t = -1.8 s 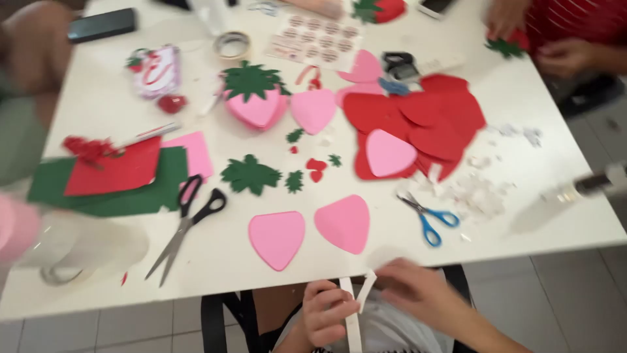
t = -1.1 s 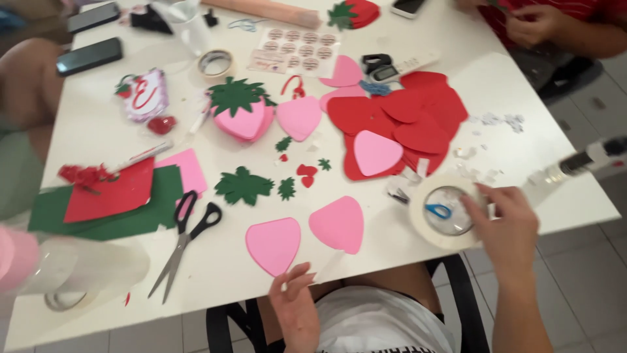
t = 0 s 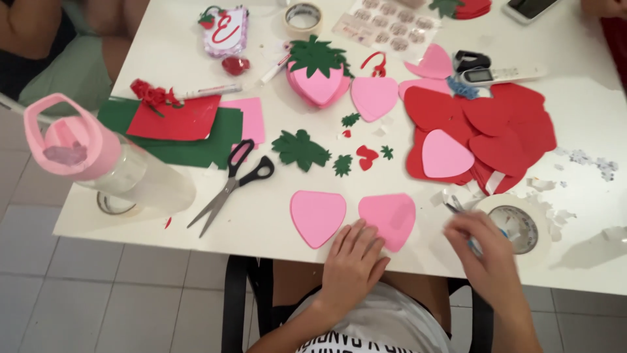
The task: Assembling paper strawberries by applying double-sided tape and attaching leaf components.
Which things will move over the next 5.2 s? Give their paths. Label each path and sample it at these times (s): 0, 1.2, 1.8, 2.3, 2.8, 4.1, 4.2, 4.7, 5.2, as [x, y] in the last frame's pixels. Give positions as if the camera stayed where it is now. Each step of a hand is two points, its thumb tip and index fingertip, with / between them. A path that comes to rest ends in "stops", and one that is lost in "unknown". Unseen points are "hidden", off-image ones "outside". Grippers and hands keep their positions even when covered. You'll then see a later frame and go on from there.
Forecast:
short white tape strip: hidden [395, 223] [400, 228] [388, 249] [408, 239] [390, 229] stops
darker pink strawberry cutout: [389, 219] [389, 219] [388, 221] [382, 241] [396, 236] [388, 225] [388, 226] [390, 230] [391, 225]
left hand: [387, 255]/[381, 242] [403, 261]/[394, 233] [393, 254]/[390, 232] [375, 301]/[367, 316] [399, 267]/[402, 267] [387, 257]/[392, 266] [388, 258]/[387, 269] [391, 262]/[387, 271] [386, 250]/[386, 242]
right hand: [449, 231]/[448, 232] [393, 206]/[409, 206] [394, 241]/[390, 224] [379, 257]/[390, 230] [402, 260]/[400, 253] [397, 246]/[396, 246] [396, 250]/[395, 247] [399, 250]/[399, 252] [392, 245]/[394, 246]

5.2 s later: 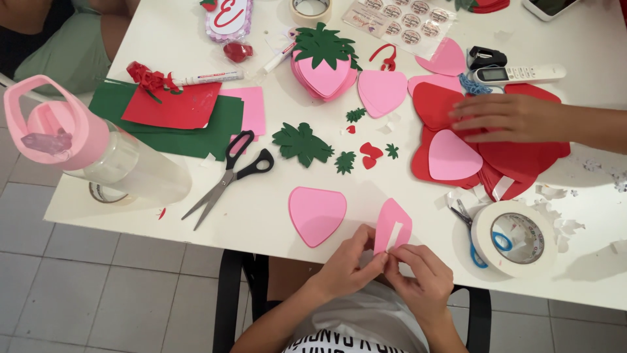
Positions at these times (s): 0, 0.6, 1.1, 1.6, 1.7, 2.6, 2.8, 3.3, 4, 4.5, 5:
short white tape strip: [394, 236] [391, 236] [401, 234] [411, 243] [403, 227] [402, 225] [402, 225] [402, 225] [402, 225] [402, 225] hidden
darker pink strawberry cutout: [392, 229] [389, 229] [396, 229] [412, 236] [402, 220] [396, 224] stops
light pink strawberry cutout: [453, 156] [453, 156] [453, 156] [453, 156] [453, 156] [442, 149] [446, 151] outside [434, 233] [436, 230] [397, 221]
left hand: [385, 255]/[386, 246] [378, 252]/[373, 239] [384, 253]/[384, 240] [380, 252]/[395, 242] [378, 243]/[388, 224] [405, 258]/[389, 223] [405, 256]/[395, 222] [394, 255]/[393, 239] [406, 273]/[394, 227] [388, 244]/[378, 206] [386, 254]/[381, 216]
right hand: [392, 250]/[394, 252] [389, 249]/[390, 252] [386, 250]/[393, 253] [464, 233]/[459, 235] [514, 227]/[512, 225] [458, 159]/[457, 141] [460, 153]/[463, 132] outside [457, 225]/[450, 212] [456, 229]/[460, 210] [412, 217]/[415, 201]

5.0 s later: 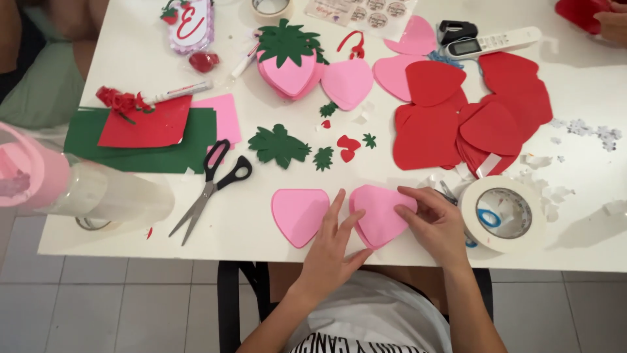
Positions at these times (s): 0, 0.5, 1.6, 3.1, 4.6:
clear glue bottle with black nozzle: [616, 208] hidden hidden hidden outside
left hand: [374, 248]/[364, 211] [374, 246]/[367, 212] [374, 250]/[375, 224] [382, 225]/[381, 199] [386, 233]/[390, 216]
right hand: [398, 207]/[399, 191] [392, 207]/[397, 187] [394, 208]/[394, 188] [416, 247]/[405, 260] outside

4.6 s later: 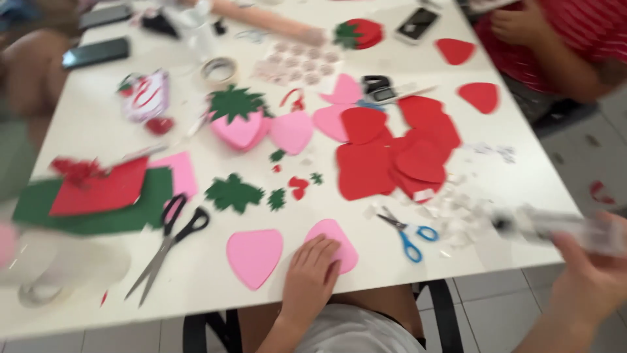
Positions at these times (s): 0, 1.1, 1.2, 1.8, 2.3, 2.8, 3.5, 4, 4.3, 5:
light pink strawberry cutout: [331, 244] [344, 246] stops
clear glue bottle with black nozzle: [558, 227] [357, 200] [356, 196] [347, 197] [348, 200] [351, 197] [364, 222] [380, 243] [415, 248] [311, 235]
left hand: [337, 260]/[338, 244] [337, 261]/[326, 235] [337, 262]/[327, 238] [335, 261]/[329, 237] [335, 260]/[331, 241] [336, 261]/[331, 242] [336, 261]/[331, 239] [337, 261]/[332, 242] [334, 262]/[330, 240] [271, 268]/[267, 245]
right hand: [555, 231]/[601, 216] [386, 161]/[346, 199] [383, 158]/[342, 194] [358, 155]/[335, 196] [373, 162]/[335, 200] [378, 161]/[338, 197] [391, 184]/[353, 223] [407, 205]/[369, 245] [452, 209]/[410, 241] [335, 194]/[297, 229]

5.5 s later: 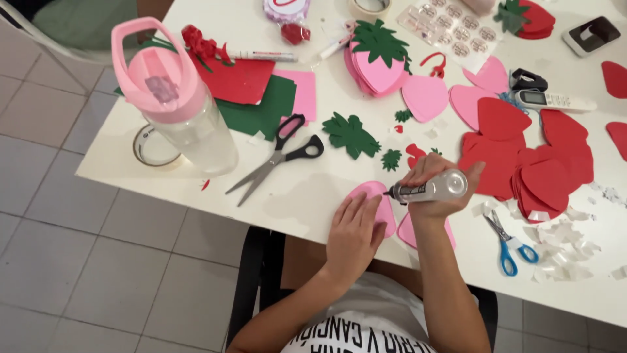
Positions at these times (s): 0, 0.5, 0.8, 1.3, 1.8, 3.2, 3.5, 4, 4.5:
clear glue bottle with black nozzle: [431, 187] [430, 183] [427, 175] [439, 202] [481, 216] hidden hidden hidden hidden
green paper leaf crown: [354, 135] [354, 135] [354, 135] [354, 135] [354, 135] [354, 135] [354, 135] [363, 133] [388, 149]
left hand: [385, 220]/[380, 196] [385, 221]/[376, 218] [386, 220]/[377, 218] [383, 220]/[380, 214] [378, 216]/[383, 215] [379, 218]/[373, 193] [381, 217]/[377, 200] [380, 216]/[379, 203] [379, 164]/[358, 146]
right hand: [487, 172]/[423, 183] [484, 163]/[422, 180] [480, 156]/[418, 175] [486, 176]/[429, 201] [538, 202]/[487, 201] outside [399, 115]/[397, 113] [370, 124]/[371, 117] [399, 148]/[403, 134]

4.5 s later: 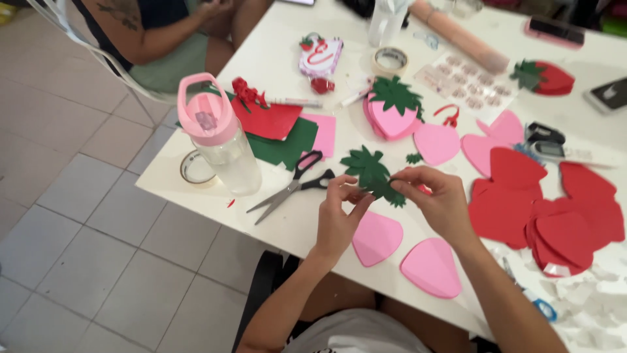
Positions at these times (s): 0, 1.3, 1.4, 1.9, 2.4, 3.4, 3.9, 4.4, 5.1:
green paper leaf crown: [383, 185] [393, 223] [393, 222] [398, 222] [397, 221] [404, 216] [410, 220] [410, 230] [410, 230]
green paper leaf crown: [362, 163] [362, 163] [362, 163] [362, 163] [362, 163] [362, 163] [362, 163] [362, 163] [476, 208]
left hand: [375, 198]/[356, 181] [385, 253]/[381, 245] [386, 253]/[381, 244] [386, 253]/[381, 244] [385, 252]/[382, 245] [386, 252]/[383, 239] [387, 250]/[391, 237] [396, 262]/[400, 235] [391, 276]/[406, 272]
right hand: [393, 185]/[397, 173] [392, 216]/[389, 210] [393, 216]/[390, 210] [393, 217]/[391, 212] [385, 221]/[392, 211] [402, 241]/[417, 240] [398, 228]/[412, 232] [385, 160]/[391, 148] [497, 214]/[502, 200]

